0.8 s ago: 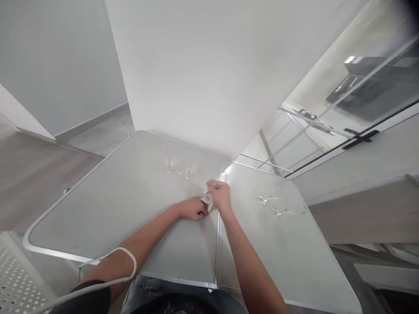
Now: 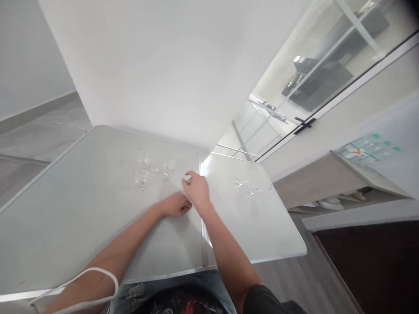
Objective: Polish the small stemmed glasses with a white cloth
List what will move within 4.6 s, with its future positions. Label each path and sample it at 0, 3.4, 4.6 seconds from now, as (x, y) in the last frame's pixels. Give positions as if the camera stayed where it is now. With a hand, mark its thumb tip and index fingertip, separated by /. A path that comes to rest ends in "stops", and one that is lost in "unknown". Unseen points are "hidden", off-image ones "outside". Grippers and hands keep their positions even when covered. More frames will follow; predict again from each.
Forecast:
white cloth: (187, 179) (209, 211) (211, 186)
small clear stemmed glass: hidden (193, 192) (185, 187)
left hand: (185, 208)/(183, 211) (189, 185)/(197, 184) (194, 190)/(187, 182)
right hand: (185, 180)/(186, 174) (196, 205)/(193, 205) (225, 174)/(216, 177)

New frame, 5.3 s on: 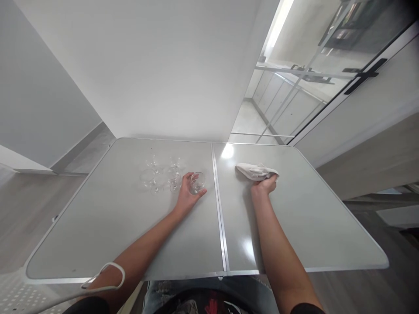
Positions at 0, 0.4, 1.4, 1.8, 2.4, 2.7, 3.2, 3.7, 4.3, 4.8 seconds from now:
white cloth: (257, 172) (214, 179) (207, 186) (207, 183) (212, 190) (207, 190) (209, 191) (211, 189) (218, 180) (213, 182)
small clear stemmed glass: (196, 183) (195, 185) (204, 192) (211, 193) (212, 194) (209, 194) (210, 196) (210, 195) (211, 188) (213, 192)
left hand: (205, 189)/(195, 175) (208, 191)/(201, 181) (209, 198)/(203, 190) (214, 195)/(213, 197) (214, 198)/(212, 195) (213, 196)/(208, 191) (215, 200)/(210, 198) (216, 202)/(212, 189) (210, 192)/(207, 185) (212, 199)/(209, 193)
right hand: (277, 171)/(267, 171) (228, 168)/(220, 170) (212, 196)/(208, 172) (218, 189)/(208, 183) (223, 185)/(209, 179) (212, 187)/(202, 183) (211, 194)/(201, 190) (210, 197)/(207, 197) (229, 183)/(217, 180) (219, 175)/(213, 181)

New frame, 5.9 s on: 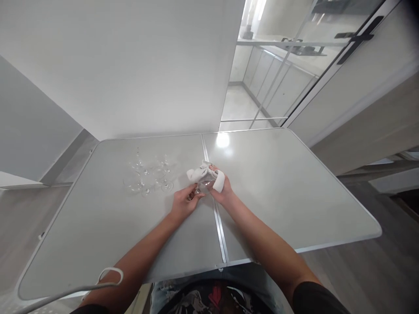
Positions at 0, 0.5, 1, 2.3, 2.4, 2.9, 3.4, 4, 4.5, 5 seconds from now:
white cloth: (197, 175) (199, 172) (203, 175) (199, 206) (200, 203) (197, 185) (195, 187) (197, 188) (198, 188) (218, 162)
small clear stemmed glass: (203, 185) (202, 184) (202, 182) (189, 193) (190, 194) (186, 187) (181, 188) (187, 189) (192, 189) (186, 192)
left hand: (201, 193)/(200, 188) (191, 182)/(192, 188) (201, 190)/(203, 190) (203, 200)/(191, 180) (204, 202)/(190, 182) (191, 193)/(179, 177) (186, 193)/(174, 179) (197, 197)/(186, 178) (201, 201)/(195, 180) (197, 198)/(186, 182)

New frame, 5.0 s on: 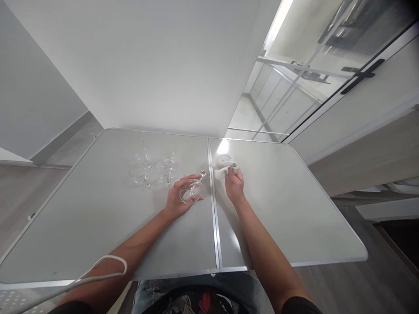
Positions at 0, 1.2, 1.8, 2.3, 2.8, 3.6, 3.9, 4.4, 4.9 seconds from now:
white cloth: (224, 167) (211, 175) (212, 178) (215, 187) (212, 185) (247, 174) (245, 172) (248, 172) (181, 181)
small clear stemmed glass: (192, 191) (197, 197) (196, 195) (190, 186) (199, 187) (250, 163) (248, 161) (243, 162) (243, 162)
left hand: (201, 199)/(193, 182) (205, 204)/(203, 189) (204, 202)/(201, 183) (201, 195)/(191, 176) (206, 202)/(197, 176) (203, 196)/(203, 191) (203, 196)/(203, 193) (203, 196)/(196, 206) unknown
right hand: (229, 166)/(223, 163) (206, 177)/(207, 170) (204, 180)/(205, 175) (206, 188)/(207, 182) (209, 184)/(205, 180) (245, 166)/(245, 167) (241, 167)/(242, 168) (240, 172)/(242, 170) (173, 181)/(177, 180)

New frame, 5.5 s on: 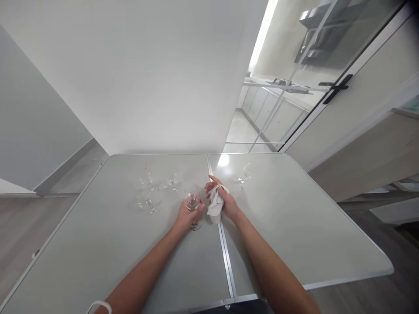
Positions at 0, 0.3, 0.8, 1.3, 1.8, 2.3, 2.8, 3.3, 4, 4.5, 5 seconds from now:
white cloth: (215, 203) (213, 202) (209, 200) (222, 184) (207, 201) (209, 195) (210, 196) (210, 197) (213, 191) (208, 187) (215, 204)
small clear stemmed glass: (192, 206) (192, 203) (181, 199) (193, 202) (203, 204) (205, 202) (208, 203) (206, 204) (205, 200) (208, 202) (210, 203)
left hand: (206, 206)/(200, 204) (205, 205)/(196, 205) (199, 199)/(189, 200) (202, 204)/(197, 195) (203, 209)/(202, 197) (207, 210)/(204, 196) (209, 212)/(207, 197) (211, 213)/(207, 198) (204, 204)/(205, 198) (206, 212)/(203, 216) (209, 211)/(202, 215)
right hand: (217, 189)/(208, 181) (219, 185)/(205, 182) (217, 190)/(216, 192) (238, 176)/(233, 178) (209, 209)/(204, 190) (211, 202)/(205, 186) (217, 193)/(207, 187) (218, 196)/(206, 193) (222, 186)/(214, 176) (204, 210)/(199, 208) (218, 187)/(209, 192)

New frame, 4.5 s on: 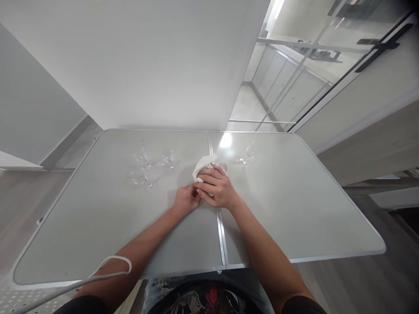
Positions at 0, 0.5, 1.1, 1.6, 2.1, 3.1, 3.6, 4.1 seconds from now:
white cloth: (205, 167) (212, 184) (205, 179) (215, 186) (205, 178) (207, 185) (206, 207) (214, 205)
small clear stemmed glass: (205, 181) (208, 183) (210, 186) (212, 188) (207, 175) (204, 175) (193, 187) (191, 187)
left hand: (202, 191)/(199, 195) (205, 191)/(198, 194) (203, 191)/(201, 195) (208, 196)/(200, 206) (198, 192)/(201, 197) (191, 180)/(193, 178) (199, 193)/(201, 180) (185, 195)/(194, 176)
right hand: (199, 189)/(194, 187) (215, 167)/(206, 171) (200, 185)/(199, 185) (216, 184)/(209, 176) (199, 177)/(207, 165) (197, 177)/(207, 183) (194, 207)/(191, 196) (206, 188)/(209, 190)

